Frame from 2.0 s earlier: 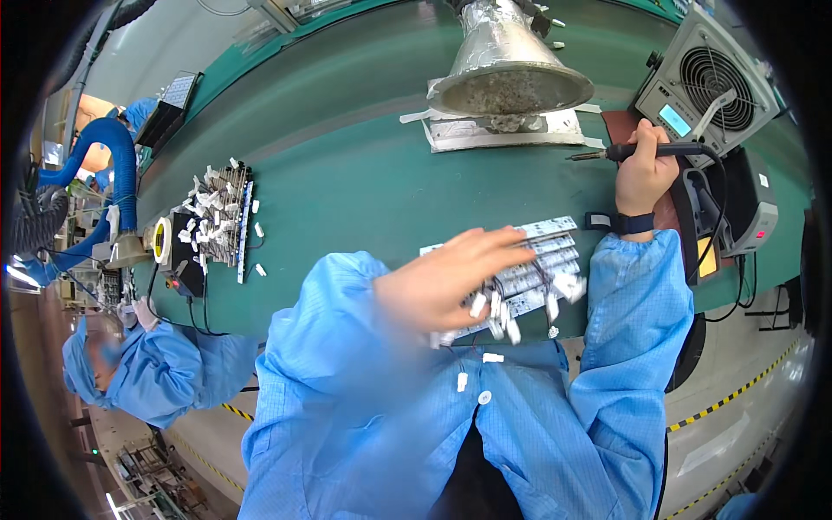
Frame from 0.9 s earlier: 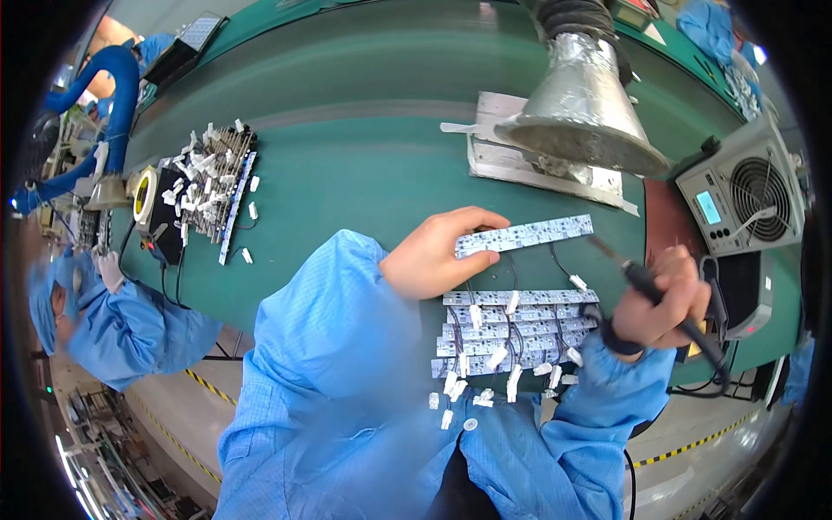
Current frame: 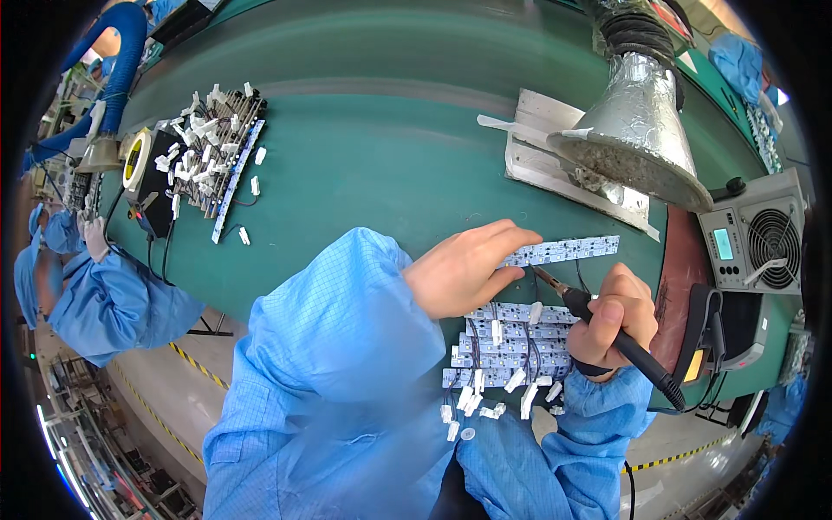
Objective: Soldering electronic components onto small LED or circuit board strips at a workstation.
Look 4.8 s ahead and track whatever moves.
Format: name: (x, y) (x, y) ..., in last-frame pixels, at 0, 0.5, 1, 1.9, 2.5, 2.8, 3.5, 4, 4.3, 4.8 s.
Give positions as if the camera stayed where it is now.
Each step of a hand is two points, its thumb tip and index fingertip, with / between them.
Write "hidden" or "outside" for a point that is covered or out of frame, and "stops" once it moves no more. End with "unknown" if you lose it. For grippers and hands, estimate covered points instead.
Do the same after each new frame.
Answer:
black soldering iron: (605, 325) (606, 325) (650, 306) (669, 309) (678, 289) (679, 289) (693, 291) (693, 286) (698, 290) (643, 326)
white LED circuit strip with wired connectors: (554, 251) (553, 251) (551, 249) (550, 250) (546, 248) (547, 247) (493, 236) (403, 156) stops
white LED circuit strip with wired connectors: (530, 313) (530, 313) (530, 313) (530, 313) (530, 313) (530, 313) (530, 313) (530, 313) (546, 286) (551, 249)
left hand: (517, 273)/(536, 241) (516, 273)/(536, 241) (513, 275)/(535, 242) (514, 274)/(533, 240) (510, 271)/(527, 240) (510, 270)/(527, 239) (455, 257)/(467, 223) (489, 299)/(504, 266) (495, 300)/(504, 286) (519, 276)/(531, 241)
right hand: (607, 298)/(603, 305) (609, 297)/(605, 307) (664, 277)/(646, 299) (683, 278)/(664, 295) (690, 258)/(669, 269) (688, 258)/(668, 265) (710, 266)/(688, 282) (708, 259)/(684, 276) (713, 263)/(691, 279) (655, 297)/(640, 307)

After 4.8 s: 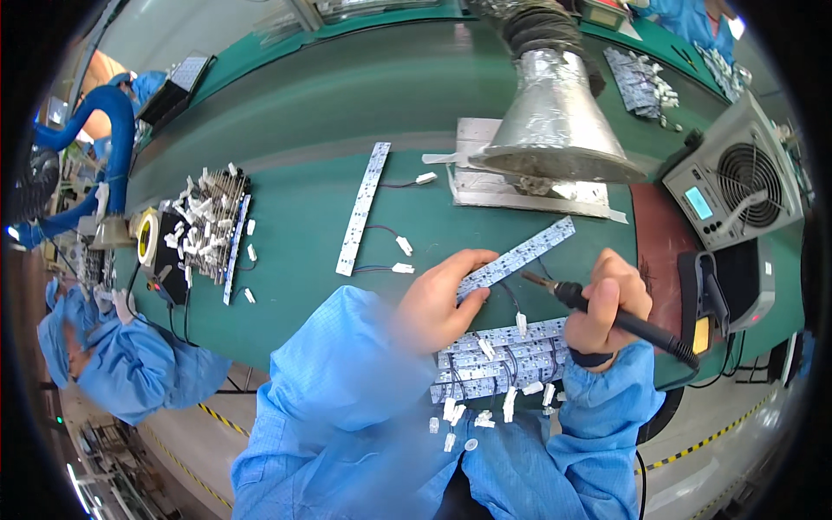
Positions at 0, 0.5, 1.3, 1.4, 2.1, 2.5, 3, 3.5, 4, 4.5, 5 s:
black soldering iron: (603, 311) (566, 319) (561, 320) (562, 319) (613, 282) (611, 281) (631, 275) (646, 252) (644, 251) (665, 244) (656, 244)
white LED circuit strip with wired connectors: (516, 259) (519, 257) (519, 257) (518, 257) (516, 258) (516, 258) (516, 257) (514, 258) (512, 257) (509, 255) (324, 208)
right hand: (606, 279)/(598, 292) (554, 292)/(561, 299) (550, 291)/(556, 299) (552, 291)/(557, 299) (616, 250)/(609, 271) (609, 247)/(606, 273) (641, 241)/(626, 263) (653, 219)/(637, 244) (651, 217)/(634, 244) (677, 215)/(658, 240) (669, 214)/(651, 236)

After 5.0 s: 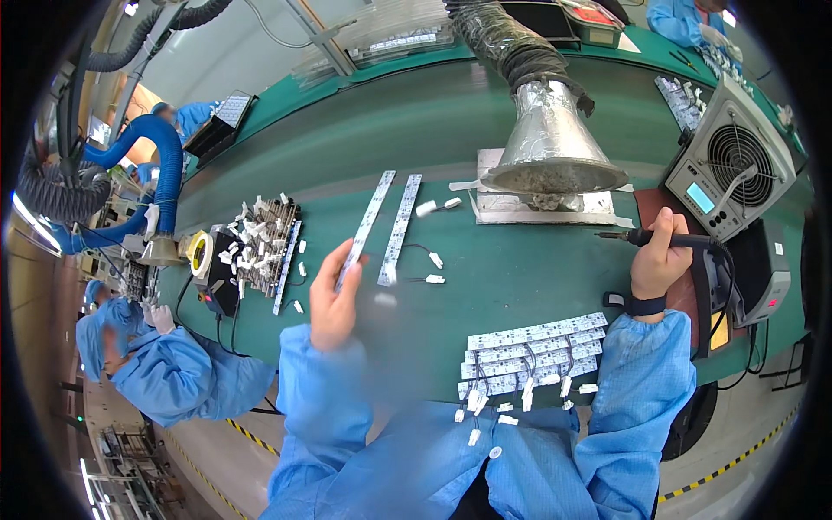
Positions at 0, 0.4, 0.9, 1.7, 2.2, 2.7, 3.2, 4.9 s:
black soldering iron: (658, 239) (658, 237) (670, 241) (579, 306) (572, 304) (629, 273) (617, 273) (650, 248)
white LED circuit strip with wired connectors: (537, 333) (537, 333) (550, 281) (538, 271) stops
left hand: (358, 269)/(352, 245) (458, 321)/(461, 294) (492, 312)/(503, 303) (504, 299)/(512, 270) stops
right hand: (665, 209)/(653, 233) (662, 206)/(649, 232) (678, 210)/(663, 233) (561, 278)/(575, 293) (556, 279)/(567, 291) (626, 242)/(624, 268) (609, 241)/(610, 269) (647, 214)/(643, 246)

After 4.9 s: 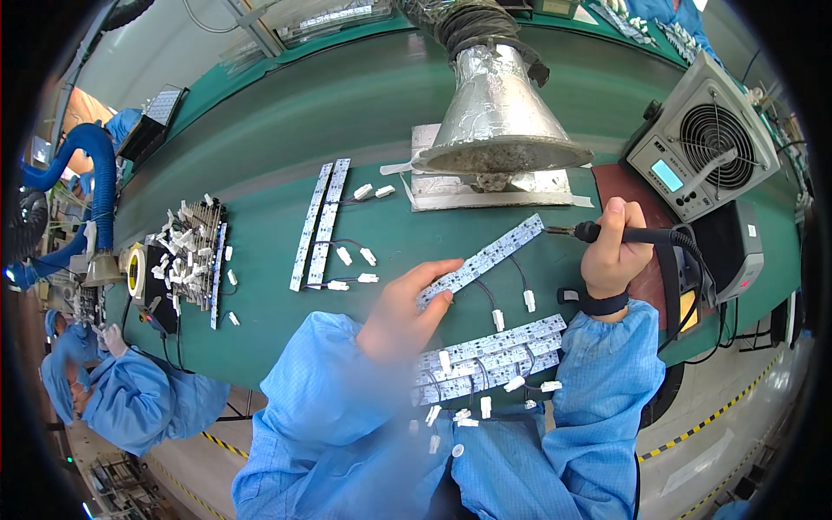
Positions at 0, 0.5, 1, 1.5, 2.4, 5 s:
black soldering iron: (616, 234) (636, 229) (631, 224) (632, 222) (538, 314) (530, 310)
white LED circuit strip with wired connectors: (482, 261) (459, 269) (294, 220) stops
white LED circuit strip with wired connectors: (491, 343) (491, 343) (491, 343) (492, 340) (482, 258) hidden
left hand: (446, 295)/(456, 265) (425, 310)/(426, 274) (290, 254)/(285, 232) (457, 362)/(461, 331) (446, 294)/(455, 260) unknown
right hand: (613, 198)/(608, 231) (647, 196)/(631, 222) (642, 192)/(627, 219) (642, 191)/(626, 215) (515, 284)/(531, 296) (512, 283)/(522, 293)

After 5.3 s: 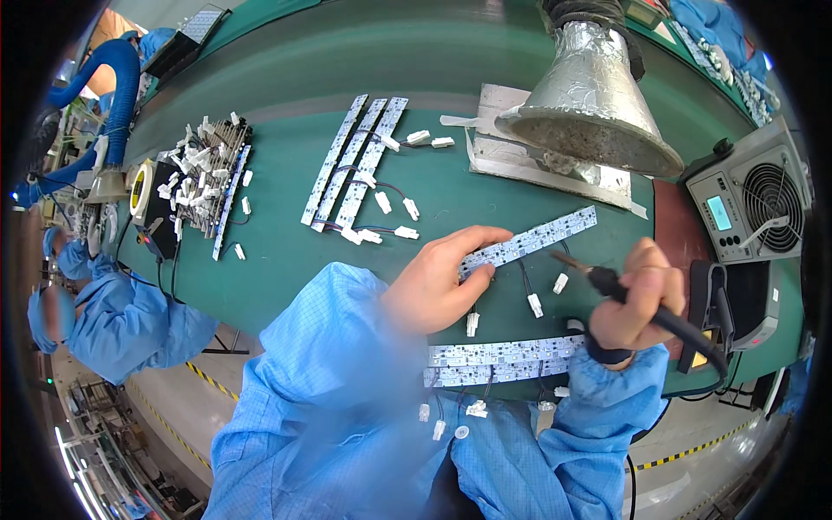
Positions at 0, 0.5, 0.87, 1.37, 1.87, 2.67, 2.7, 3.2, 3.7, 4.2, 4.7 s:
black soldering iron: (633, 299) (634, 278) (633, 278) (665, 275) (669, 260) (678, 256) (678, 256) (684, 254) (678, 250) stops
white LED circuit strip with wired connectors: (529, 242) (527, 241) (527, 241) (527, 241) (527, 240) (527, 241) (527, 241) (531, 244) (301, 168) (318, 157) (318, 157)
right hand: (645, 270)/(628, 287) (639, 243)/(628, 273) (634, 240)/(627, 269) (683, 242)/(660, 259) (681, 226)/(659, 246) unknown

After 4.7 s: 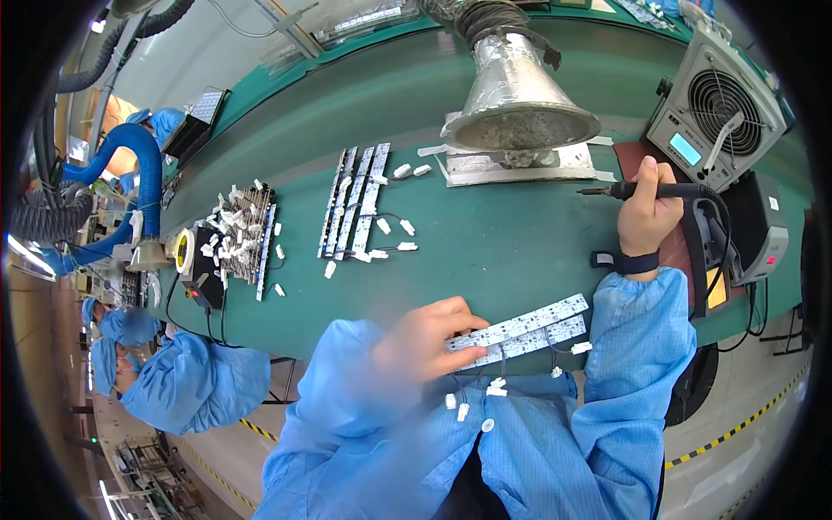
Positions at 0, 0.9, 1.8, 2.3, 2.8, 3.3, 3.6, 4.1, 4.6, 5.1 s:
black soldering iron: (645, 191) (561, 270) (544, 267) (597, 231) (594, 228) (592, 228) (635, 210) (629, 199) (627, 199) (651, 195)
white LED circuit strip with wired connectors: (519, 326) (509, 228) (509, 227) (506, 228) stops
left hand: (476, 350)/(481, 322) (477, 257)/(485, 228) (477, 257)/(484, 227) (478, 264)/(485, 230) unknown
right hand: (649, 158)/(636, 185) (544, 239)/(556, 254) (529, 240)/(540, 250) (593, 200)/(595, 224) (583, 198)/(591, 222) (583, 197)/(588, 224) (640, 176)/(627, 197) (626, 165)/(619, 196) (624, 165)/(616, 195) (657, 163)/(645, 188)

